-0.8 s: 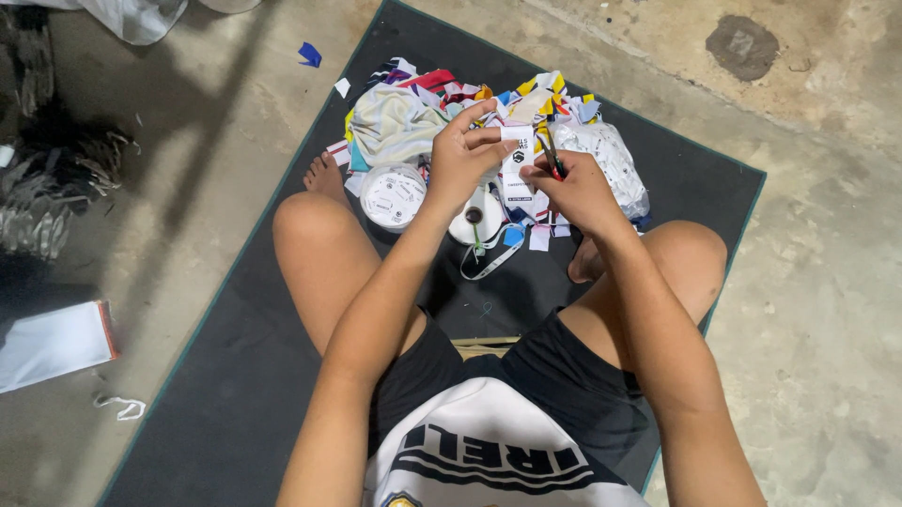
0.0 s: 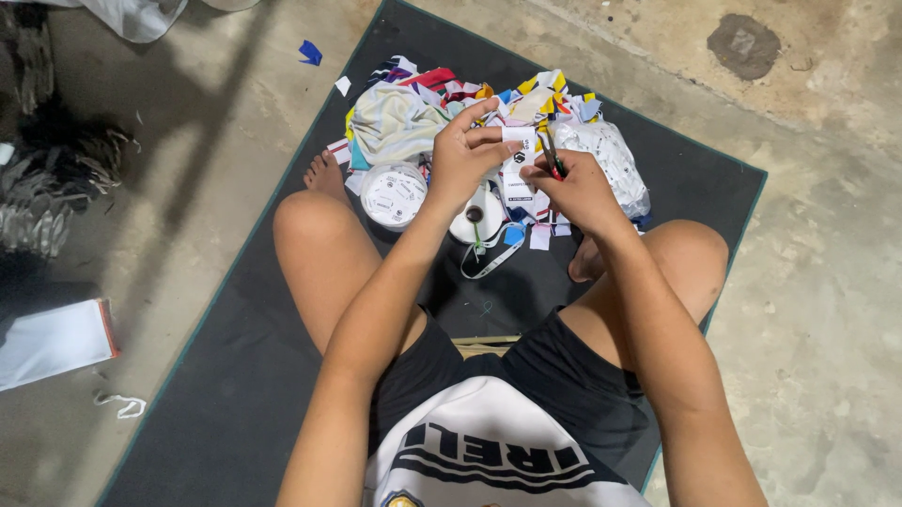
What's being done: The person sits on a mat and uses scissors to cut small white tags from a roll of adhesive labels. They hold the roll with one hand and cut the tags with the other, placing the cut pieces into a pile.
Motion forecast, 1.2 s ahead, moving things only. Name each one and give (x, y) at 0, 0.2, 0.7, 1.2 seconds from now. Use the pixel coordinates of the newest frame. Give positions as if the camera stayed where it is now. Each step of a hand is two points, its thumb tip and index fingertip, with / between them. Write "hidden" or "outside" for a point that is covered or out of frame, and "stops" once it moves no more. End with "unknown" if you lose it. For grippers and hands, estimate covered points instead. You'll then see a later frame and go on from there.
left hand: (515, 148)/(493, 103) (515, 154)/(496, 105) (509, 169)/(489, 110) (506, 170)/(483, 106)
right hand: (524, 172)/(528, 175) (539, 167)/(550, 157) (559, 163)/(569, 164) (544, 167)/(552, 165)

